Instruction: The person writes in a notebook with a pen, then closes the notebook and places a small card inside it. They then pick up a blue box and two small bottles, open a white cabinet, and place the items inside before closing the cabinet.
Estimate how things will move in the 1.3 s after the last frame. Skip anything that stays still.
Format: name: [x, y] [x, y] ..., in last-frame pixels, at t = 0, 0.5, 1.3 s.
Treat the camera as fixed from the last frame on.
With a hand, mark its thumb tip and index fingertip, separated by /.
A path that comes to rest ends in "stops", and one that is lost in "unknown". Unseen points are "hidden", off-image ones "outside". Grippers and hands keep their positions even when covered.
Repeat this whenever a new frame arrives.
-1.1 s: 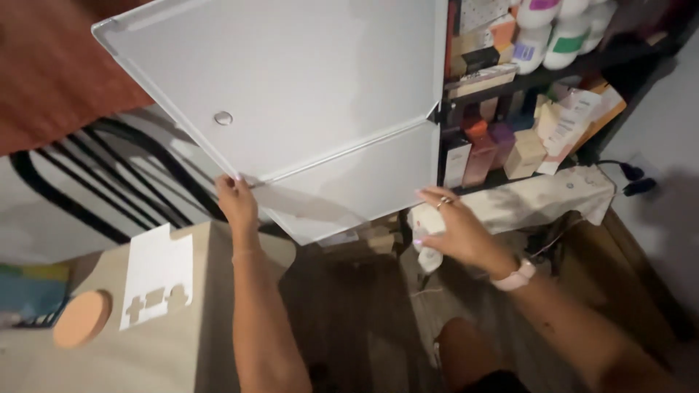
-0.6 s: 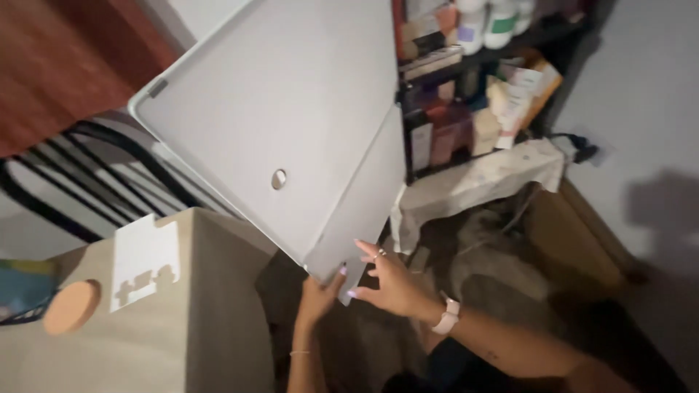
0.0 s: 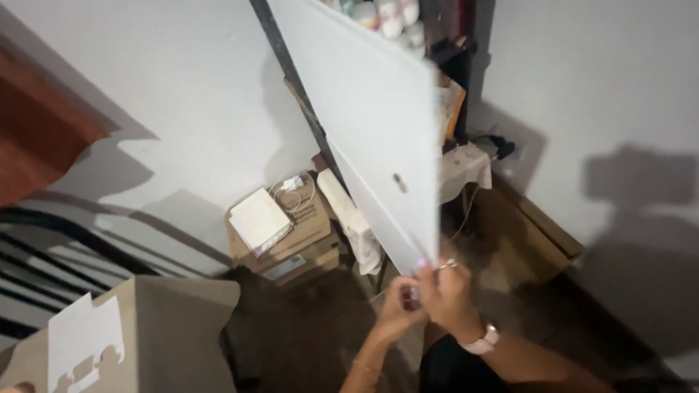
white cabinet door with round finger hole: [369, 129] [439, 64] [390, 29]
white cabinet door panel: [377, 224] [416, 187] [408, 137]
left hand: [431, 308]/[418, 286] [504, 227]/[509, 212] [446, 163]/[438, 146]
right hand: [423, 263]/[426, 262] [470, 214]/[485, 194] [416, 123]/[429, 91]

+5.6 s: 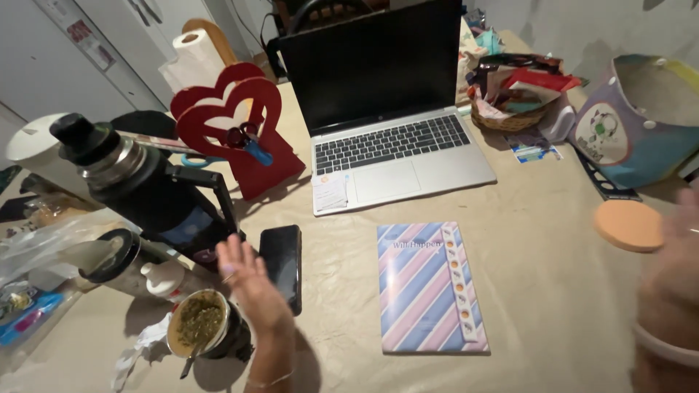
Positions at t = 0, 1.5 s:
left hand: [229, 266]/[224, 241] [447, 330]/[454, 277]

